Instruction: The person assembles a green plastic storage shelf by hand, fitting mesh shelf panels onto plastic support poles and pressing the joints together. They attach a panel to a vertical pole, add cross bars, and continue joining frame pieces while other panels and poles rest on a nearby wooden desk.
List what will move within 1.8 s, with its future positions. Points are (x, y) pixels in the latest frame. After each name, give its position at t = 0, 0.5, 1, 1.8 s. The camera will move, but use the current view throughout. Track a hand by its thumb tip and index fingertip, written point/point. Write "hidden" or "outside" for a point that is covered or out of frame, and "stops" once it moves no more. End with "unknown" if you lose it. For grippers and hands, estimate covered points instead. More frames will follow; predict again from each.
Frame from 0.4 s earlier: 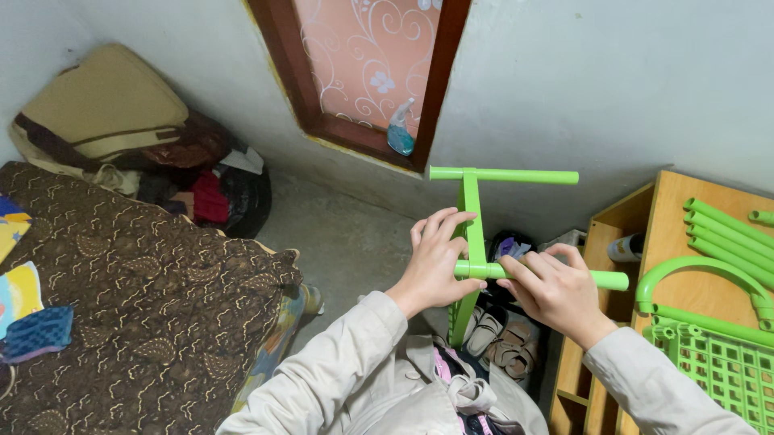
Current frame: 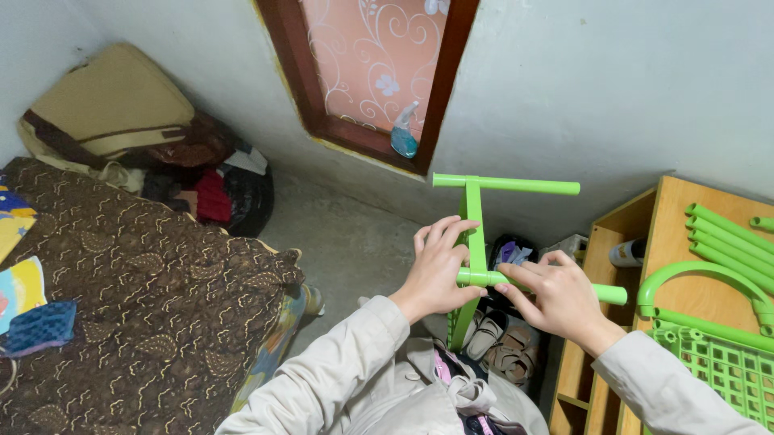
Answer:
green plastic shelf panel with poles: (475, 237) (490, 245) (482, 238) (480, 241)
left hand: (481, 294)/(463, 271) (483, 311)/(471, 289) (476, 304)/(462, 282) (473, 306)/(458, 286)
right hand: (501, 286)/(503, 270) (502, 280)/(499, 279) (642, 226)/(586, 224) (591, 276)/(580, 246)

